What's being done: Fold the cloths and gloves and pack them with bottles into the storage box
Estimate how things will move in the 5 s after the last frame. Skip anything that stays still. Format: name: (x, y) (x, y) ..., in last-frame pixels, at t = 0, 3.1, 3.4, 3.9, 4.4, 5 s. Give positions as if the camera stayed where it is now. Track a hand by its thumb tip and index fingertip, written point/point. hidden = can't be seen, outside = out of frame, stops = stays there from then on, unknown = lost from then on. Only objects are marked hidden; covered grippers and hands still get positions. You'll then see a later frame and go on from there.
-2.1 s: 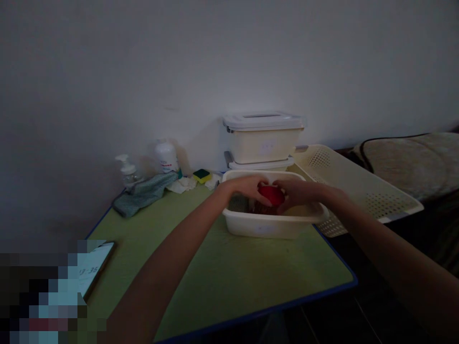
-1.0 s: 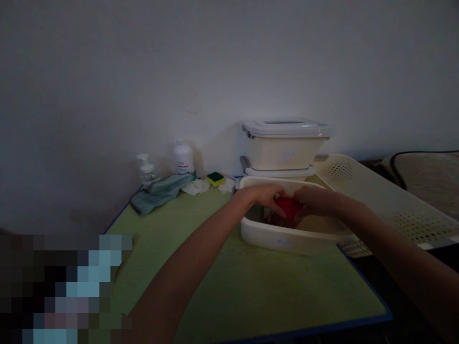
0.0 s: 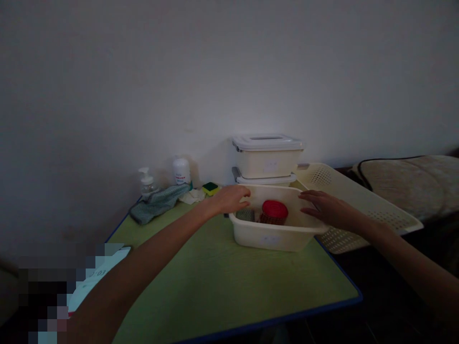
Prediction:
white box lid with gray handle: (268, 140) (274, 199) (274, 201) (276, 205) stops
left hand: (248, 201)/(248, 196) (231, 192)/(235, 186) (230, 193)/(233, 188) (235, 199)/(235, 192) (236, 203)/(239, 193) (235, 205)/(238, 192)
right hand: (300, 207)/(295, 198) (331, 218)/(320, 202) (327, 220)/(318, 207) (328, 224)/(319, 213) (313, 206)/(306, 194) (309, 209)/(305, 196)

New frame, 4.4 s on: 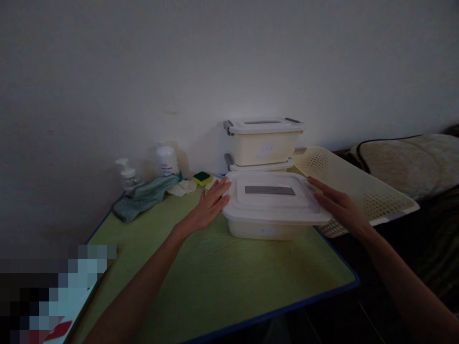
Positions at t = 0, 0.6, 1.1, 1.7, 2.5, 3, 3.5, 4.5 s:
left hand: (229, 194)/(233, 183) (229, 196)/(232, 182) (232, 200)/(227, 189) (232, 200)/(222, 184) (230, 200)/(220, 181) (230, 200)/(223, 181) (231, 200)/(227, 181) (225, 129)/(233, 130)
right hand: (315, 193)/(307, 180) (310, 196)/(305, 182) (315, 204)/(313, 198) (316, 204)/(318, 194) (315, 205)/(321, 195) (313, 206)/(318, 188) (313, 201)/(312, 187) (309, 123)/(288, 135)

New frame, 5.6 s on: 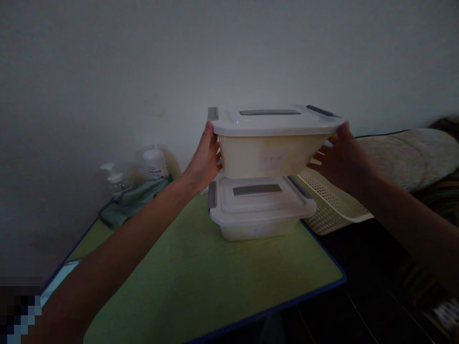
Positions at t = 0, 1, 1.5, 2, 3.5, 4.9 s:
cream storage box: (260, 229) (260, 229) (260, 229) (258, 229) (258, 146) (253, 148)
white box lid with gray handle: (258, 195) (258, 195) (258, 195) (259, 213) (258, 124) (253, 123)
cream storage box with paper label: (271, 155) (269, 193) (268, 195) (267, 189) (267, 83) (260, 100)
white box lid with gray handle: (273, 117) (270, 150) (270, 151) (267, 148) (270, 40) (261, 70)
left hand: (206, 118)/(234, 126) (198, 156)/(227, 157) (199, 166)/(225, 163) (223, 201)/(219, 183) (228, 102)/(228, 109) (238, 118)/(230, 104)
right hand: (339, 117)/(313, 131) (343, 159)/(316, 160) (347, 165)/(316, 163) (303, 199)/(298, 190) (294, 101)/(294, 112) (281, 109)/(283, 111)

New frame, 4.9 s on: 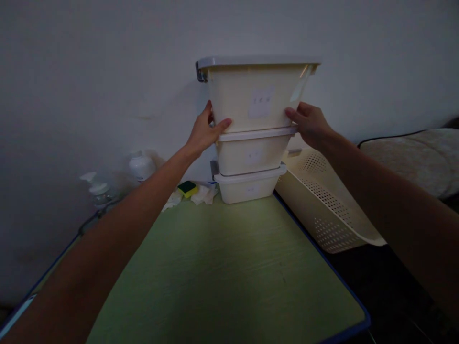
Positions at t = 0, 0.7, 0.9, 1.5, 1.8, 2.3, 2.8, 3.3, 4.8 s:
cream storage box with paper label: (258, 98) (286, 52) (325, 58) (207, 288) (158, 280) (164, 265) (168, 265) (172, 271) (168, 284)
white box lid with gray handle: (258, 61) outside hidden (215, 160) (168, 198) (171, 211) (173, 215) (178, 218) (166, 233)
left hand: (233, 120)/(224, 104) (234, 101)/(221, 64) (240, 127)/(219, 78) (165, 257)/(145, 204) (135, 276)/(125, 231) (145, 273)/(136, 239) (147, 277)/(139, 242) (149, 283)/(145, 244) (112, 230)/(120, 213)
right hand: (283, 108)/(285, 111) (319, 82)/(326, 80) (359, 110)/(367, 112) (276, 240)/(295, 209) (224, 249)/(237, 224) (210, 249)/(220, 227) (211, 253)/(221, 227) (216, 259)/(222, 229) (231, 203)/(229, 204)

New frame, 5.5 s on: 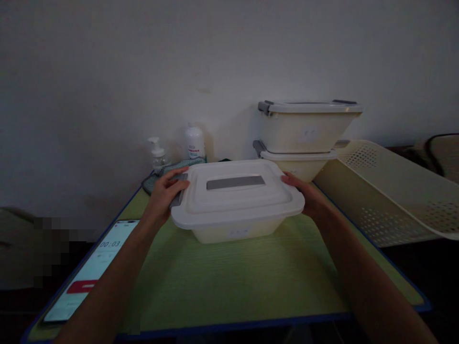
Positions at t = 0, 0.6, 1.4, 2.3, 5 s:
white box lid with gray handle: (237, 188) (237, 188) (236, 186) (237, 179) (314, 101)
right hand: (279, 179)/(270, 176) (280, 180)/(269, 175) (302, 210)/(281, 170) (294, 208)/(296, 152) (368, 81)/(365, 76)

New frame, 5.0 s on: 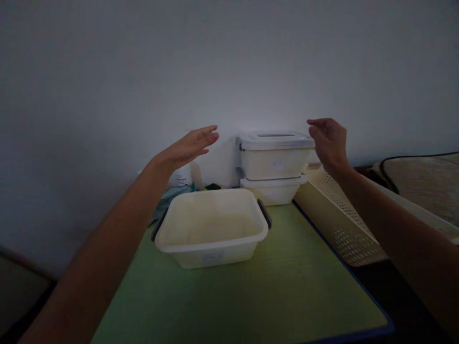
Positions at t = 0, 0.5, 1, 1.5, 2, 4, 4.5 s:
cream storage box with paper label: (212, 231) (212, 231) (215, 231) (219, 228) (218, 226) (292, 236) (292, 229)
left hand: (219, 136)/(219, 128) (164, 181)/(167, 176) (161, 221)/(168, 224) (175, 257)/(179, 239) (176, 232)/(194, 219) (241, 228)/(248, 216) (244, 233)/(250, 217)
right hand: (308, 128)/(307, 124) (272, 184)/(271, 183) (257, 229)/(254, 212) unknown

